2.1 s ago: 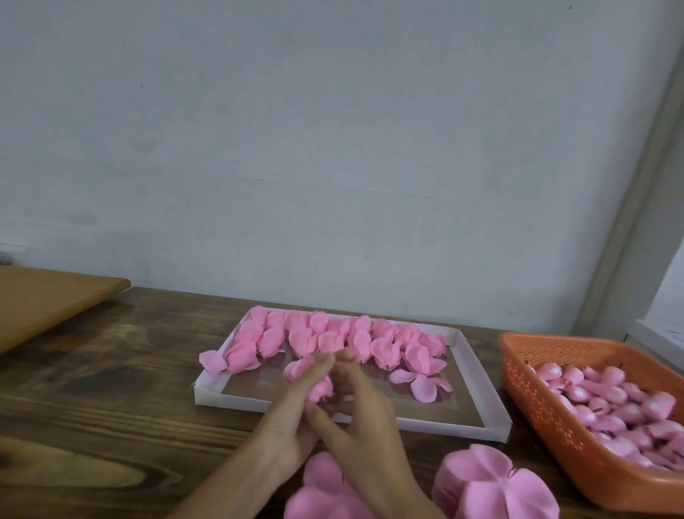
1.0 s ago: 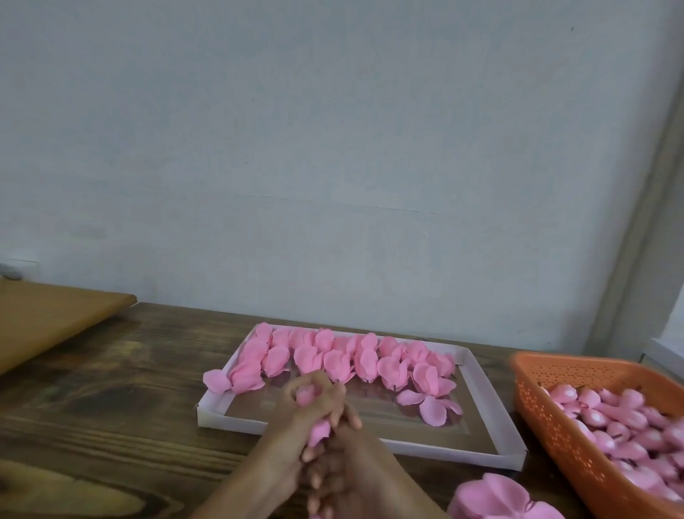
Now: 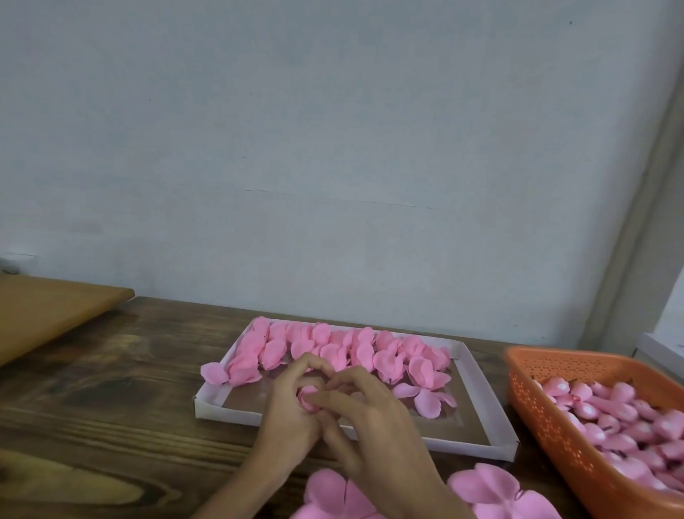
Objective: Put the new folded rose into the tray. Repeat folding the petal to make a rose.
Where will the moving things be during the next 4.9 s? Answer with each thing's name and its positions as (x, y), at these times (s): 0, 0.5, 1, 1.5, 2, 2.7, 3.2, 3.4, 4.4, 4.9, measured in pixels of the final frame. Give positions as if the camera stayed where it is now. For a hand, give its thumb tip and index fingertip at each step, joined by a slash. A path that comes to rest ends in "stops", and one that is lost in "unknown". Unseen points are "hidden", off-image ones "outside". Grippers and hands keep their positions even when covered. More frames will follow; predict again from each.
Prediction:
folded pink rose: (309, 398) (310, 398) (313, 407) (313, 420) (316, 386) (275, 364) (280, 366) (279, 368) (274, 371) (274, 371)
pink five-lobed petal sheet: (338, 506) (338, 506) (338, 506) (338, 506) (338, 506) (338, 506) (338, 506) (338, 506) (339, 509) (347, 488)
left hand: (335, 394)/(335, 381) (328, 388)/(333, 379) (334, 363)/(321, 360) (341, 361)/(323, 373) (338, 379)/(352, 356) (289, 351)/(284, 363) (277, 372)/(266, 369) (273, 369)/(259, 362) (327, 486)/(324, 476) (337, 454)/(326, 448)
right hand: (322, 417)/(301, 398) (323, 419)/(299, 395) (304, 423)/(313, 398) (308, 412)/(305, 414) (319, 390)/(302, 389) (339, 396)/(341, 398) (357, 379)/(355, 379) (359, 378)/(357, 377) (554, 365)/(555, 352) (556, 407)/(559, 384)

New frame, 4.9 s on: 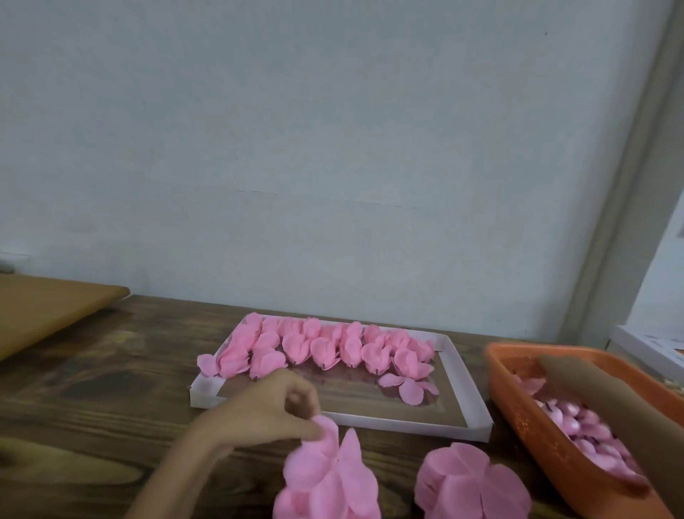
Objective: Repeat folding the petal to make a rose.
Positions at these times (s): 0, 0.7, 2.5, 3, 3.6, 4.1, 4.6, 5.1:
pink five-lobed petal sheet: (332, 465) (326, 360) (315, 365) (310, 366) (314, 366) (321, 367) (324, 362) (322, 353)
pink rose bud: hidden hidden (349, 366) (339, 361) (335, 367) (338, 367) (342, 360) (347, 359)
left hand: (323, 434)/(313, 429) (320, 351)/(320, 349) (308, 356)/(305, 362) (313, 348)/(306, 346) (319, 348)/(315, 346) (330, 350)/(329, 348) (321, 348)/(329, 351) (317, 345)/(324, 345)
right hand: (530, 393)/(534, 372) (549, 364)/(566, 388) (334, 378)/(347, 370) (331, 371)/(337, 350) (327, 373)/(331, 356) (330, 375)/(336, 358) (333, 367)/(342, 356) (337, 366)/(344, 352)

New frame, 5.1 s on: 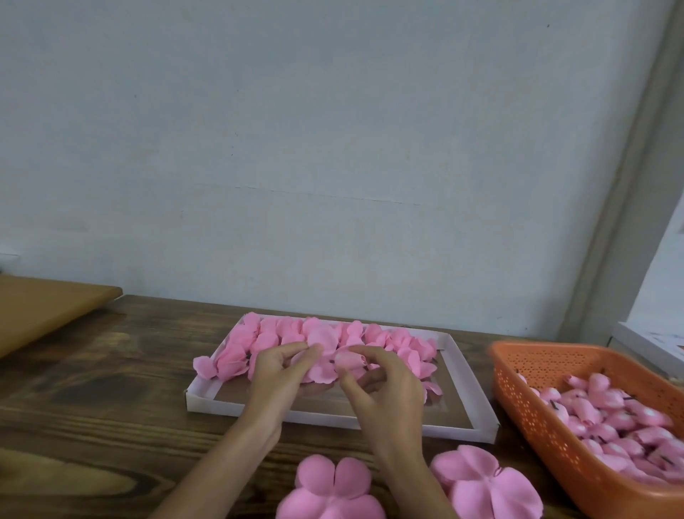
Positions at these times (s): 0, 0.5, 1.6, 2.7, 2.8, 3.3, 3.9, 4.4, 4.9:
pink five-lobed petal sheet: (323, 354) (328, 369) (329, 383) (348, 376) (349, 375) (322, 389) (311, 399) (315, 409) (301, 394)
pink rose bud: (349, 361) (342, 364) (346, 364) (370, 352) (373, 351) (340, 368) (312, 380) (310, 381) (286, 371)
left hand: (318, 345)/(325, 346) (330, 350)/(337, 354) (330, 352)/(324, 345) (338, 358)/(337, 337) (339, 371)/(334, 354) (298, 328)/(323, 359) (294, 337)/(328, 364) (318, 346)/(345, 369) (277, 345)/(308, 356)
right hand: (339, 368)/(347, 353) (333, 373)/(347, 364) (332, 368)/(342, 360) (344, 355)/(359, 338) (347, 355)/(362, 339) (315, 376)/(327, 358) (310, 374)/(299, 360) (319, 365)/(316, 375) (309, 429)/(290, 406)

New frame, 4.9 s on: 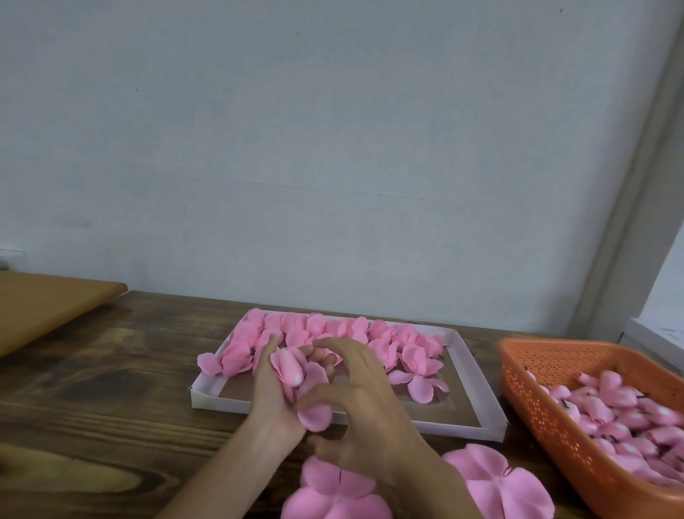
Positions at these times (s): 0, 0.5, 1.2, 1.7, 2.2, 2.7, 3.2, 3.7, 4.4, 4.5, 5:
pink five-lobed petal sheet: (306, 392) (309, 381) (309, 373) (305, 374) (298, 372) (299, 374) (317, 375) (320, 384) (314, 381) (313, 378) (305, 371)
pink rose bud: (291, 368) (306, 370) (306, 363) (303, 362) (297, 363) (297, 364) (317, 357) (319, 376) (314, 377) (313, 375) (305, 368)
left hand: (282, 342)/(312, 353) (302, 333)/(340, 357) (280, 325)/(333, 345) (282, 325)/(330, 354) (286, 324)/(323, 354) (290, 331)/(327, 358) (345, 357)/(354, 364) (352, 418)/(350, 392) (353, 393)/(346, 399) (355, 385)/(346, 395) (337, 369)/(332, 392)
right hand: (314, 428)/(294, 404) (303, 395)/(303, 385) (309, 387)/(336, 366) (309, 387)/(319, 355) (300, 388)/(313, 371) (307, 388)/(307, 373) (331, 377)/(324, 338) (323, 392)/(317, 359) (331, 382)/(314, 373) (328, 386)/(314, 367) (322, 374)/(309, 360)

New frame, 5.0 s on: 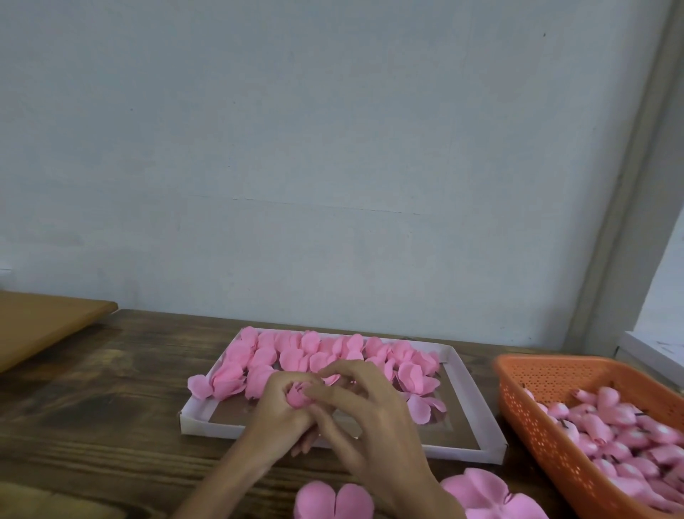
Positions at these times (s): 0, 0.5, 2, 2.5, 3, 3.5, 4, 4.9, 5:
pink five-lobed petal sheet: (298, 396) (290, 391) (274, 394) (275, 391) (294, 391) (298, 393) (303, 398) (333, 380) (342, 373)
pink rose bud: (298, 393) (290, 389) hidden hidden hidden hidden hidden (335, 371) (346, 364)
pink five-lobed petal sheet: (333, 509) (333, 509) outside (321, 501) (335, 420) (325, 422) (321, 420) (329, 419) (335, 411)
left hand: (331, 393)/(326, 416) (335, 384)/(320, 402) (290, 350)/(281, 387) (287, 347)/(277, 384) (297, 338)/(299, 384) (294, 344)/(317, 368) (299, 346)/(323, 362) (310, 350)/(331, 353) (320, 368)/(328, 364)
right hand: (315, 399)/(302, 384) (307, 408)/(300, 377) (314, 482)/(309, 479) (312, 432)/(330, 448) (347, 389)/(346, 395) (331, 392)/(329, 401) (322, 388)/(319, 396) (323, 398)/(334, 369) (331, 388)/(344, 362)

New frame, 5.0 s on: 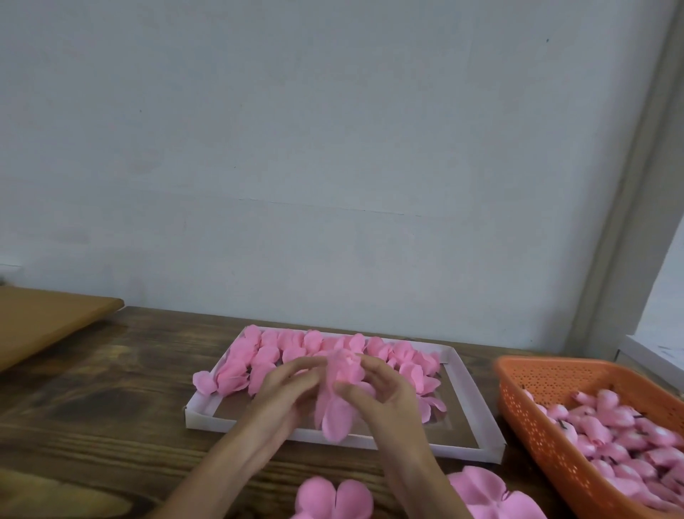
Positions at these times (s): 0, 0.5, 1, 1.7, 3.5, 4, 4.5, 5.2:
pink five-lobed petal sheet: (344, 370) (335, 382) (328, 384) (337, 381) (349, 371) (327, 388) (307, 399) (285, 395)
pink rose bud: (348, 362) (337, 374) (329, 375) (339, 375) (354, 365) (331, 382) (305, 390) (280, 386)
pink five-lobed petal sheet: (338, 405) (320, 405) (318, 403) (324, 400) (336, 395) (305, 409) (311, 424) (294, 418)
left hand: (323, 366)/(330, 362) (319, 355)/(321, 357) (306, 348)/(318, 362) (311, 356)/(316, 353) (320, 362)/(323, 360) (294, 351)/(321, 366) (282, 353)/(326, 376) (267, 354)/(297, 380)
right hand: (334, 385)/(346, 359) (324, 397)/(334, 372) (317, 398)/(324, 377) (325, 398)/(335, 372) (338, 384)/(346, 361) (318, 401)/(319, 375) (303, 420)/(302, 380) (304, 442)/(297, 435)

